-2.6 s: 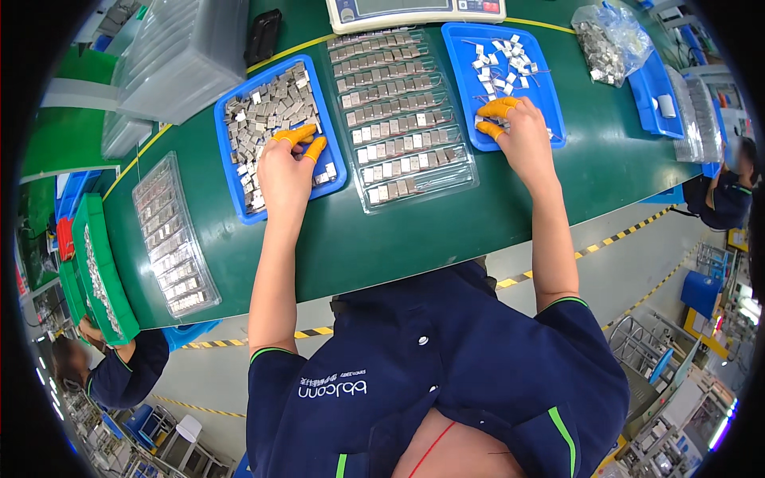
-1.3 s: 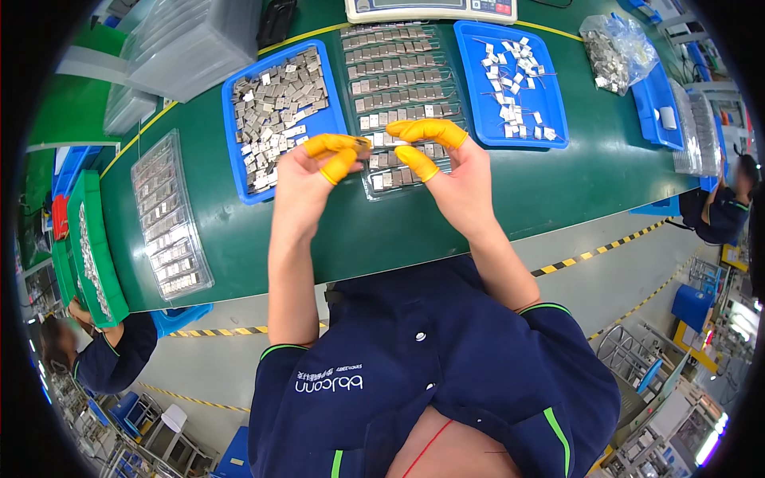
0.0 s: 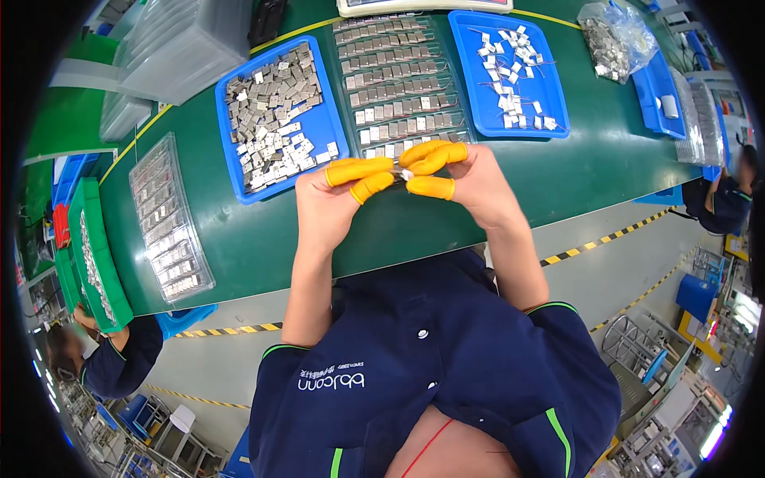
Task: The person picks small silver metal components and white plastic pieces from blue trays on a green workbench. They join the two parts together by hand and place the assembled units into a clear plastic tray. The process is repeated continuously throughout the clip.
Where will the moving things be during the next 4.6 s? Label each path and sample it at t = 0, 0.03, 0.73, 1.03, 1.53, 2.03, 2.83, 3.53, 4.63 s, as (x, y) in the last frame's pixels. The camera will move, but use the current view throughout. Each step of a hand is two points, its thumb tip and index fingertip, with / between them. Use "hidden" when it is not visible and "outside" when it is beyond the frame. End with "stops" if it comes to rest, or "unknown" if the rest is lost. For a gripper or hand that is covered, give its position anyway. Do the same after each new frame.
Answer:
small silver metal shell: (397, 168) (400, 171) (421, 208) (422, 215) (426, 191) (433, 216) (422, 167) stops
white plastic piece with wires: (406, 174) (410, 179) (430, 212) (428, 217) (430, 192) hidden hidden hidden hidden
left hand: (383, 180)/(382, 161) (385, 187)/(386, 167) (406, 210)/(412, 192) (409, 218)/(414, 201) (413, 200)/(416, 177) (417, 219)/(422, 201) (340, 191)/(337, 177) (277, 159)/(269, 143) (300, 130)/(286, 125)
right hand: (414, 186)/(409, 162) (417, 194)/(410, 167) (433, 222)/(422, 202) (431, 226)/(425, 207) (435, 203)/(429, 188) (435, 222)/(430, 206) (441, 178)/(436, 169) (502, 82)/(507, 69) (505, 93)/(511, 79)

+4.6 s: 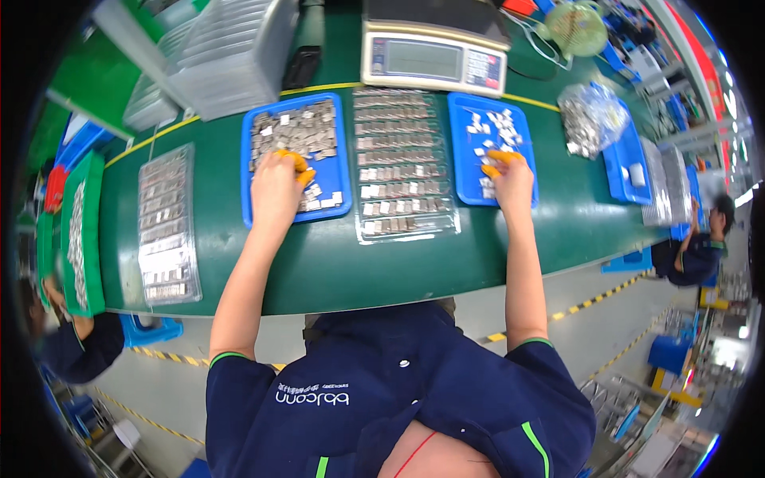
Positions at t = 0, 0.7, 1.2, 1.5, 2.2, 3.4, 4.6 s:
small silver metal shell: hidden hidden (373, 188) (395, 202) (403, 218) (415, 249) (424, 224)
white plastic piece with wires: hidden hidden (461, 167) (408, 204) (407, 219) hidden hidden
left hand: (310, 175)/(299, 168) (337, 193)/(338, 183) (362, 195)/(364, 181) (385, 212)/(386, 197) (391, 228)/(391, 211) (412, 262)/(412, 262) (381, 234)/(391, 227)
right hand: (486, 168)/(493, 155) (495, 167)/(490, 152) (467, 177)/(471, 161) (420, 212)/(418, 196) (415, 228)/(413, 216) (429, 257)/(431, 233) (440, 229)/(437, 222)

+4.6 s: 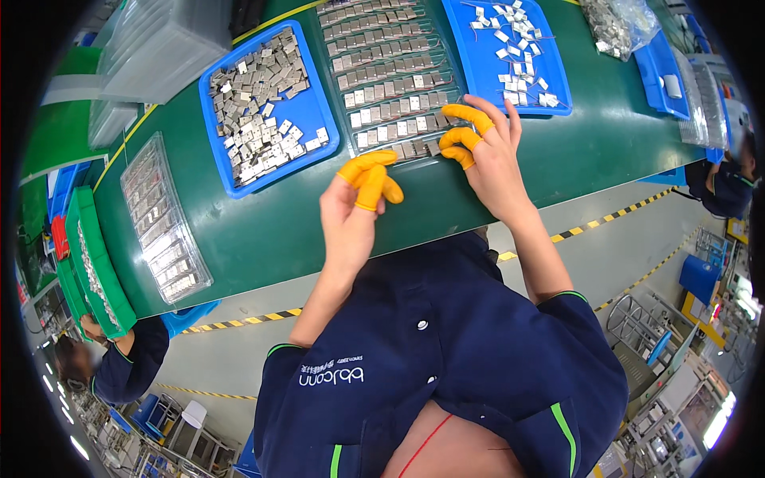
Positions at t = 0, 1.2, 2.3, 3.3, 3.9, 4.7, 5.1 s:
small silver metal shell: hidden hidden (359, 145) (355, 150) (425, 194) (439, 142) (437, 142)
white plastic piece with wires: hidden hidden (440, 123) (366, 141) (429, 194) hidden hidden
left hand: (380, 171)/(392, 158) (279, 135)/(271, 118) (361, 151)/(358, 123) (348, 163)/(339, 141) (407, 201)/(408, 177) (323, 170)/(318, 151) (295, 170)/(289, 154)
right hand: (456, 148)/(450, 141) (508, 56)/(518, 49) (450, 129)/(450, 113) (385, 153)/(382, 128) (429, 200)/(418, 178) (460, 152)/(450, 142) (490, 120)/(493, 103)

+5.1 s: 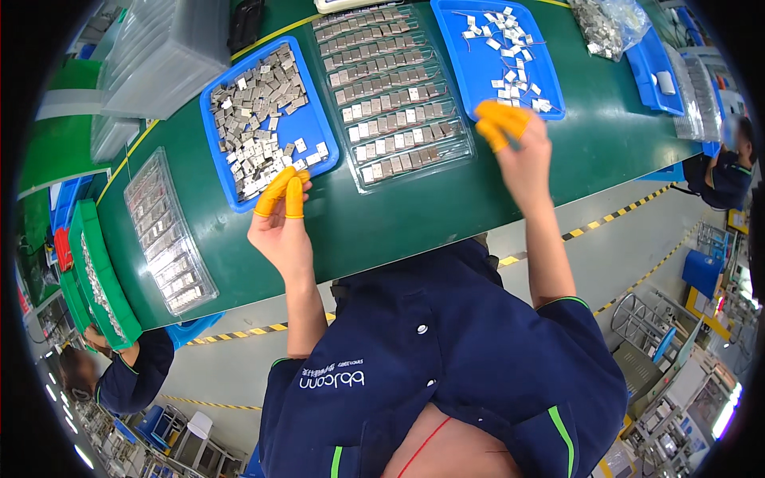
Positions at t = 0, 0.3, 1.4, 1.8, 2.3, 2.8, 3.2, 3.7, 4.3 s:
small silver metal shell: hidden hidden (362, 161) (370, 155) (380, 148) (389, 142) (415, 161) (423, 175) (426, 190)
white plastic piece with wires: hidden (499, 83) (434, 145) (429, 129) (455, 136) (440, 141) (424, 163) (441, 174) (432, 190)
left hand: (297, 185)/(290, 170) (281, 166)/(269, 153) (356, 180)/(352, 160) (333, 167)/(323, 156) (349, 150)/(338, 133) (376, 145)/(376, 133) (412, 168)/(410, 153) (416, 184)/(413, 171) (418, 200)/(416, 184)
right hand: (484, 129)/(486, 113) (508, 91)/(510, 79) (448, 146)/(435, 128) (441, 130)/(433, 115) (465, 137)/(458, 123) (451, 149)/(451, 130) (441, 171)/(439, 152) (454, 179)/(452, 160) (445, 192)/(441, 174)

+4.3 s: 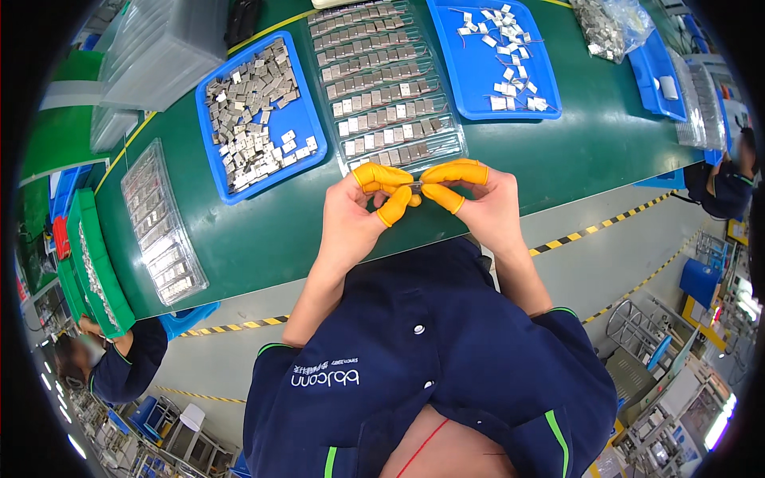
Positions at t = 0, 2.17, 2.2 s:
left hand: (406, 196)/(405, 179) (414, 185)/(421, 189) (414, 185)/(421, 189)
right hand: (434, 188)/(431, 170) (436, 186)/(435, 153) (436, 184)/(435, 151)

